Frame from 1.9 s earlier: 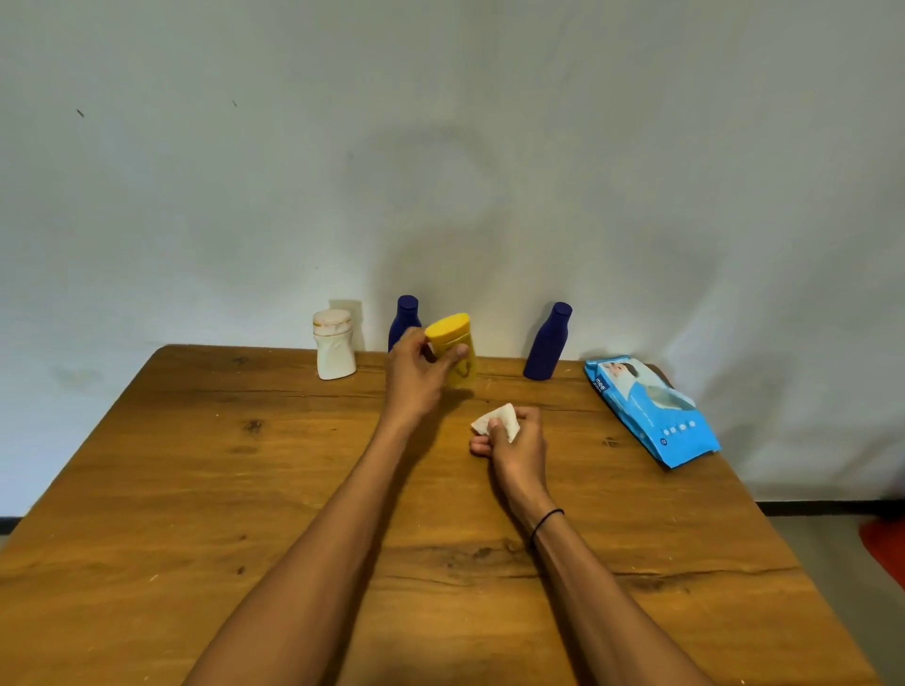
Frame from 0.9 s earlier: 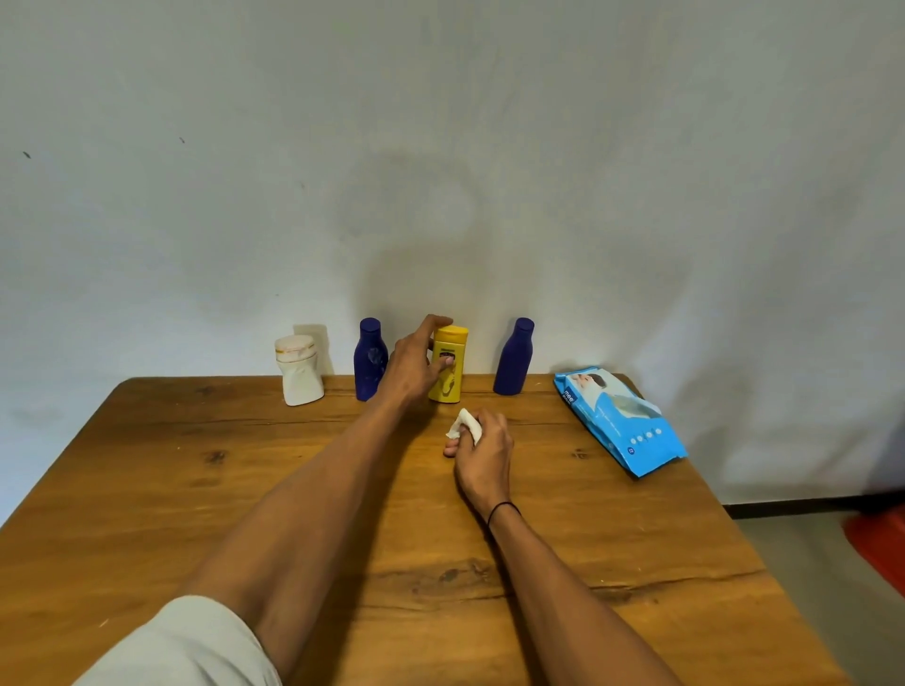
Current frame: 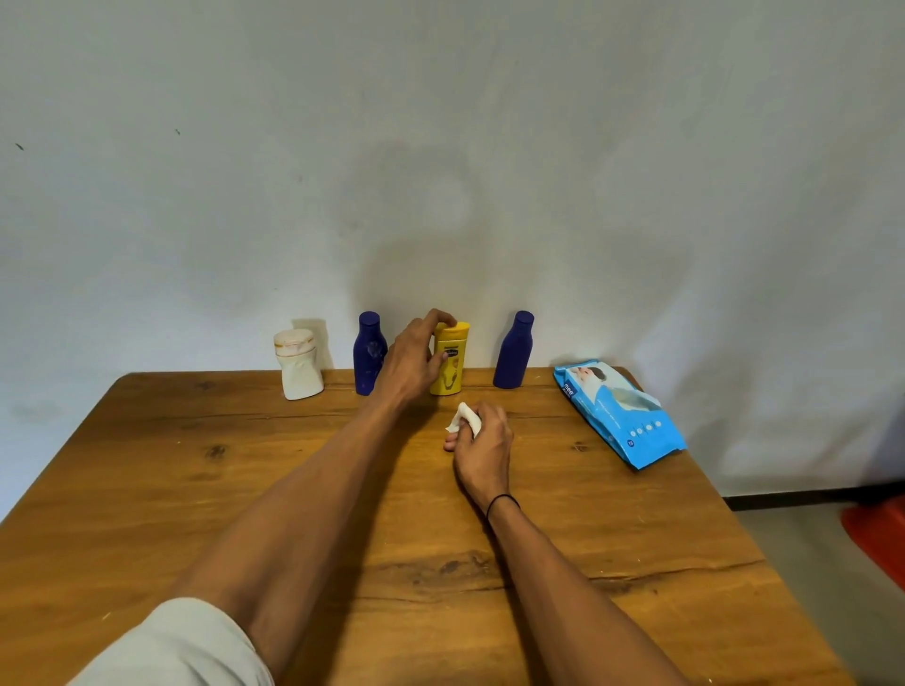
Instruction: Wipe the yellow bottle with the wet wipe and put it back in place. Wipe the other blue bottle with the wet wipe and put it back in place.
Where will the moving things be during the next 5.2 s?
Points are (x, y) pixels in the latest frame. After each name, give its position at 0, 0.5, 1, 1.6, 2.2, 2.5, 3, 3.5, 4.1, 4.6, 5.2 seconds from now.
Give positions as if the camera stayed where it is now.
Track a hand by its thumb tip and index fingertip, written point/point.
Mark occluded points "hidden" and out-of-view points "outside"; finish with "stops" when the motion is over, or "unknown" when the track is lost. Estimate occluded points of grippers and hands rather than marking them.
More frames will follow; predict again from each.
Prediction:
dark blue bottle: (369, 355) (369, 355) (369, 355) (371, 357) (380, 362) (377, 418) (352, 462) (350, 476) (338, 487) (343, 485) (347, 492)
white wet wipe: (465, 417) (464, 418) (465, 419) (465, 418) (465, 419) (463, 419) (432, 457) (431, 477) (369, 525) (351, 527) (340, 523)
left hand: (447, 350)/(448, 322) (456, 361)/(454, 319) (358, 313)/(343, 288) (367, 378)/(369, 315) (380, 362)/(369, 316) (367, 407)/(360, 356) (345, 447)/(352, 449) (322, 471)/(356, 464) (308, 471)/(352, 459) (315, 470)/(368, 471) (323, 475)/(373, 477)
right hand: (460, 422)/(462, 409) (461, 421)/(462, 409) (461, 424)/(460, 412) (463, 424)/(464, 407) (461, 424)/(463, 406) (462, 422)/(468, 403) (437, 464)/(433, 456) (445, 481)/(436, 460) (399, 543)/(371, 515) (360, 535)/(359, 527) (353, 527)/(345, 518)

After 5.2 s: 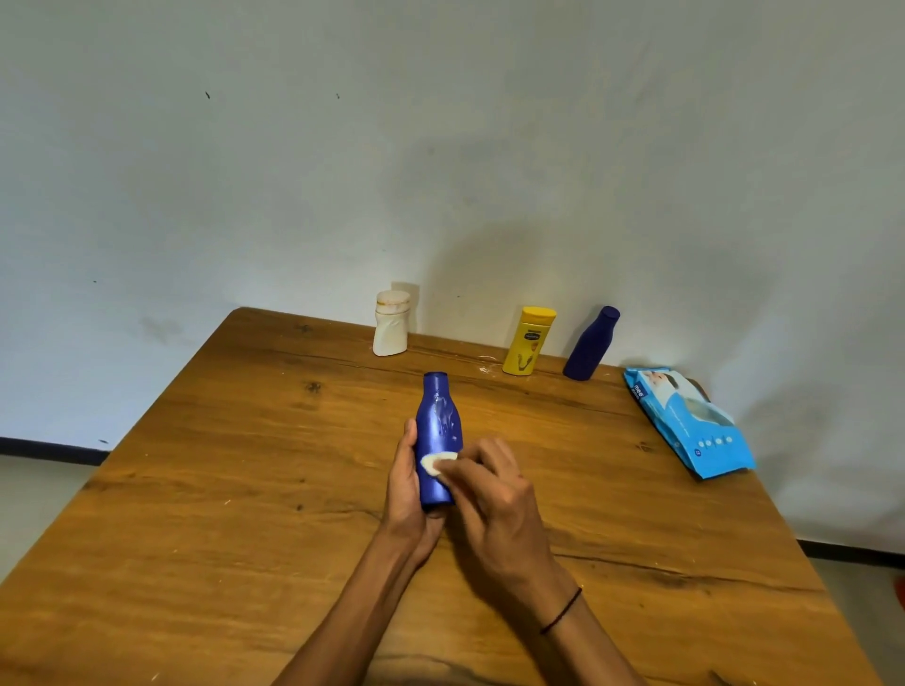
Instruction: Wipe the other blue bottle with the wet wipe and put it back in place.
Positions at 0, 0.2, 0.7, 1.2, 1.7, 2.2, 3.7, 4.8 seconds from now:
dark blue bottle: (438, 440) (447, 439) (456, 451) (459, 462) (470, 461) (467, 464) (462, 458) (469, 469)
white wet wipe: (438, 463) (441, 464) (451, 477) (461, 418) (473, 384) (467, 404) (452, 486) (471, 408)
left hand: (419, 422)/(461, 432) (427, 421)/(472, 431) (436, 428)/(481, 441) (440, 434)/(479, 431) (454, 435)/(490, 436) (454, 436)/(484, 434) (419, 434)/(487, 440) (456, 439)/(494, 463)
right hand: (450, 468)/(442, 460) (457, 467)/(449, 459) (466, 483)/(456, 472) (472, 434)/(466, 421) (485, 396)/(482, 386) (476, 416)/(473, 407) (459, 501)/(450, 474) (493, 415)/(478, 391)

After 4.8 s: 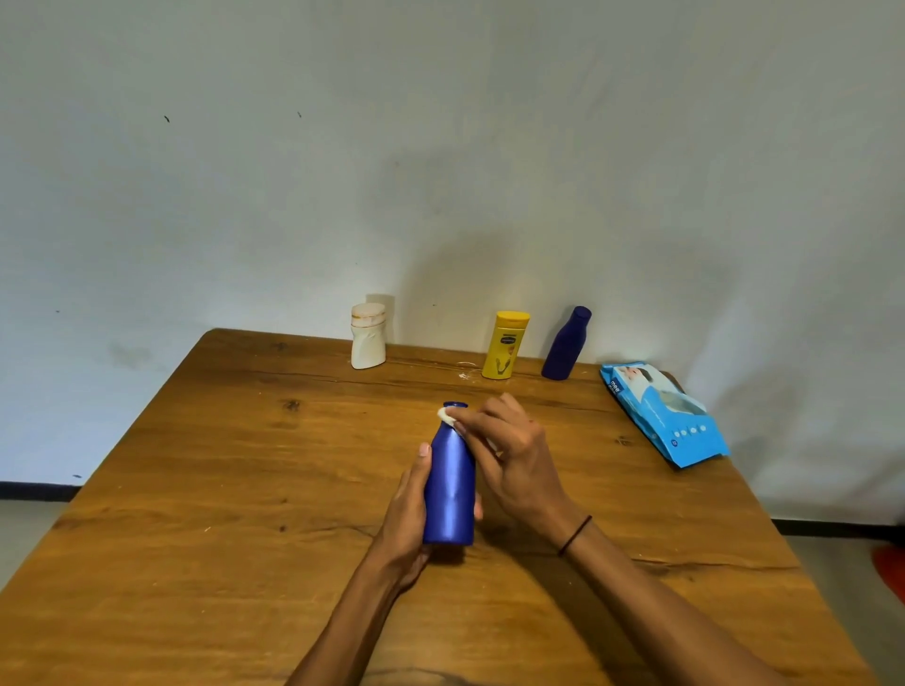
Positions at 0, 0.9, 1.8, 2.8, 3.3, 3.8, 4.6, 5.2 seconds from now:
dark blue bottle: (451, 477) (449, 473) (444, 449) (447, 456) (433, 446) (445, 456) stops
white wet wipe: (448, 416) (457, 435) (438, 435) (438, 410) (420, 500) (445, 398) (439, 411) (437, 427)
left hand: (436, 448)/(475, 469) (427, 443)/(457, 455) (435, 453)/(468, 444) (415, 438)/(470, 449) (411, 430)/(448, 437) (428, 437)/(452, 446) (422, 439)/(456, 451) (426, 440)/(452, 443)
right hand: (470, 421)/(454, 398) (462, 433)/(450, 416) (444, 441)/(438, 419) (459, 415)/(449, 395) (436, 503)/(419, 480) (459, 408)/(455, 382) (455, 411)/(447, 388) (453, 427)/(441, 405)

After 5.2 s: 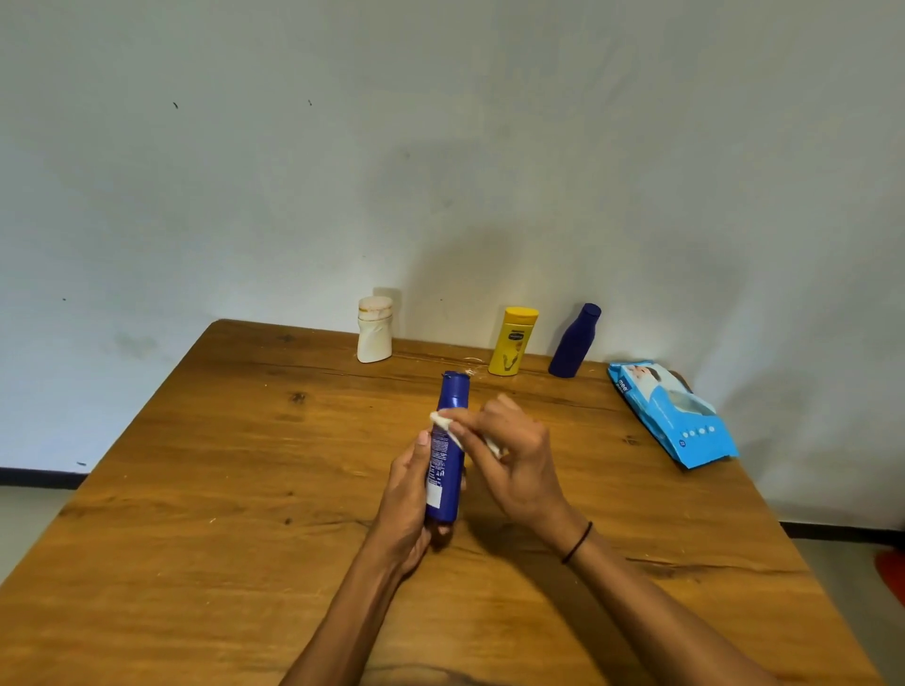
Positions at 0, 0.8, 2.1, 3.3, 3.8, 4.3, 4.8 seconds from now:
white wet wipe: (445, 423) (427, 472) (466, 476) (443, 418) (441, 496) (431, 462) (450, 426)
left hand: (434, 436)/(459, 439) (401, 432)/(467, 430) (426, 438)/(459, 442) (427, 440)/(461, 443) (420, 429)/(450, 435) (405, 433)/(434, 437) (427, 435)/(458, 443)
right hand: (461, 423)/(450, 401) (445, 472)/(428, 450) (466, 448)/(465, 445) (463, 429)/(445, 404) (468, 497)/(437, 483) (460, 464)/(435, 450) (476, 432)/(458, 408)

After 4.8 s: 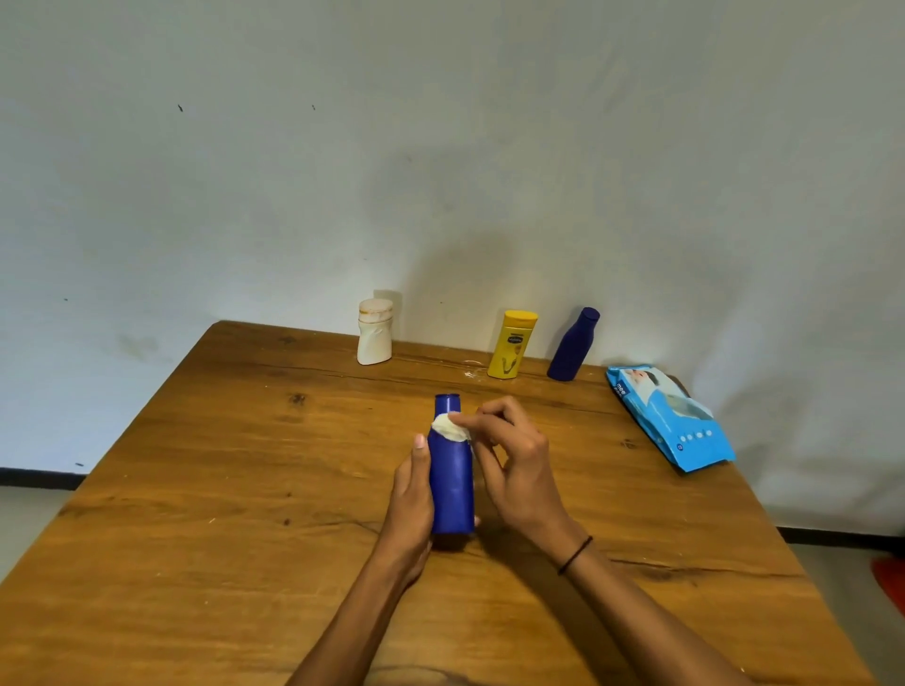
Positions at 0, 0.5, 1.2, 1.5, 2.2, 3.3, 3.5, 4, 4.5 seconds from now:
dark blue bottle: (451, 467) (427, 466) (442, 458) (448, 462) (446, 450) (440, 452) (441, 454) (419, 450) (443, 459)
white wet wipe: (450, 427) (422, 490) (443, 411) (454, 409) (438, 500) (437, 472) (444, 424) (422, 500) (442, 413)
left hand: (427, 437)/(457, 445) (398, 435)/(428, 450) (462, 457)/(460, 423) (455, 464)/(462, 423) (436, 444)/(462, 426) (423, 448)/(437, 440) (428, 450)/(447, 440) (410, 439)/(413, 422) (441, 436)/(462, 428)
right hand: (476, 434)/(457, 410) (454, 496)/(427, 473) (468, 422)/(449, 401) (478, 417)/(465, 398) (464, 503)/(441, 480) (465, 478)/(444, 458) (474, 429)/(453, 411) (450, 494)/(423, 487) (468, 425)/(451, 400)

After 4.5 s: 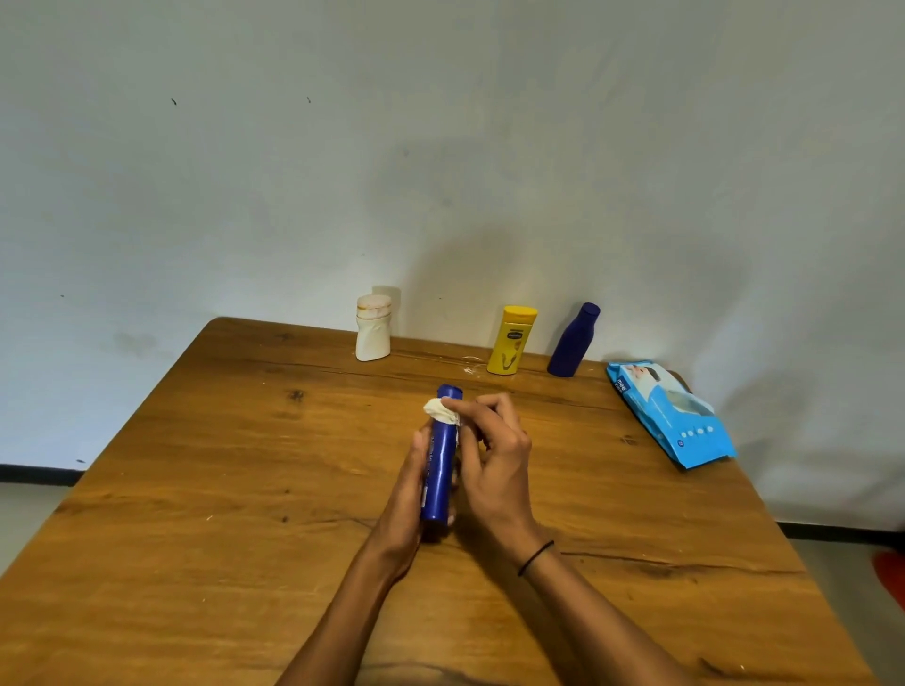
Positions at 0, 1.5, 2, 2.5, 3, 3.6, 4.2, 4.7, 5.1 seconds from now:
dark blue bottle: (441, 457) (459, 451) (449, 447) (463, 454) (431, 443) (432, 441) (464, 457) (476, 463) (476, 465)
white wet wipe: (440, 410) (461, 406) (433, 498) (464, 406) (444, 491) (434, 486) (474, 451) (475, 412) (500, 407)
left hand: (438, 433)/(460, 426) (438, 437)/(480, 459) (391, 435)/(446, 425) (459, 439)/(476, 446) (420, 429)/(432, 428) (430, 440)/(440, 453) (473, 456)/(469, 436) (491, 484)/(478, 443) (491, 480)/(482, 438)
right hand: (466, 423)/(449, 397) (483, 425)/(475, 387) (468, 501)/(432, 479) (490, 422)/(476, 390) (482, 491)/(451, 469) (444, 515)/(438, 477) (496, 469)/(488, 452) (496, 428)/(487, 407) (506, 418)/(504, 406)

